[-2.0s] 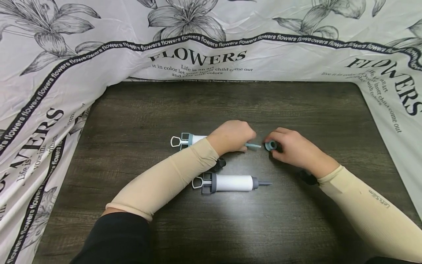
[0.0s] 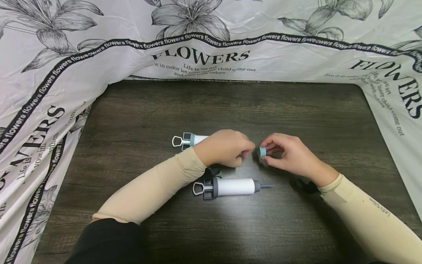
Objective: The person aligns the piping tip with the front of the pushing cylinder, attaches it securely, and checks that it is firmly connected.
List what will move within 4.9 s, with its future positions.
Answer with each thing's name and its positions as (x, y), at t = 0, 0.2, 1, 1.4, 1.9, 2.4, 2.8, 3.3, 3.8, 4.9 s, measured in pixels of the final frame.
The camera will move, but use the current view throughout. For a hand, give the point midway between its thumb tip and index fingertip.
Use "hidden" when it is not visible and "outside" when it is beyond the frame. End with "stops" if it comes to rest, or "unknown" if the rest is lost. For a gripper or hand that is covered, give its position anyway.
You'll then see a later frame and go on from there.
teal piping tip: (221, 170) (213, 174) (233, 163) (252, 147) (257, 150) (262, 150) (266, 149) (264, 148) (261, 149) (260, 153)
teal coupler ring: (262, 152) (263, 151) (262, 153) (262, 151) (261, 149) (261, 150) (261, 150) (259, 149) (255, 149) (252, 151)
white and teal piping cylinder: (202, 140) (202, 140) (202, 140) (202, 140) (202, 140) (202, 140) (203, 141) (201, 143) (207, 143) (218, 146)
white and gray piping syringe: (233, 187) (233, 187) (234, 194) (233, 189) (234, 193) (234, 196) stops
left hand: (237, 156) (220, 166) (229, 159) (247, 150) (253, 154) (253, 153) (227, 144) (207, 145) (211, 144) (224, 149)
right hand: (262, 155) (264, 155) (263, 156) (263, 155) (264, 154) (264, 155) (262, 154) (260, 154) (256, 152) (252, 154)

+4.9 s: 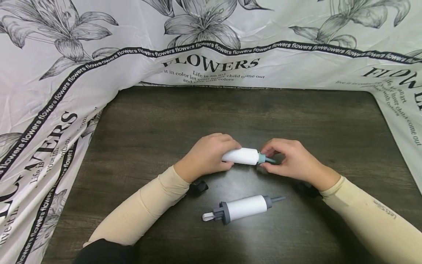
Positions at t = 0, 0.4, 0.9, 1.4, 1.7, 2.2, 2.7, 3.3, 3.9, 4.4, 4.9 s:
teal piping tip: (270, 161) (272, 158) (273, 161) (276, 158) (276, 157) (275, 156) (274, 155) (273, 153) stops
right hand: (262, 161) (263, 157) (265, 155) (264, 160) (264, 160) (263, 153) (264, 160) (263, 150) (264, 156) (263, 156) (262, 150)

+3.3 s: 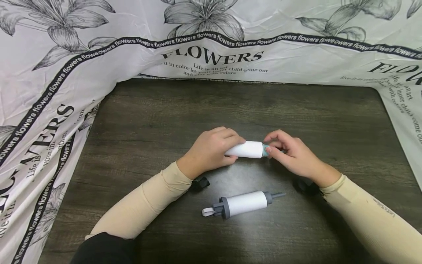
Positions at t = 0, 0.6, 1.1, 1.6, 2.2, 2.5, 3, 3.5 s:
right hand: (265, 147) (266, 153) (265, 153) (264, 147) (263, 144) (261, 152) (259, 158) (258, 159)

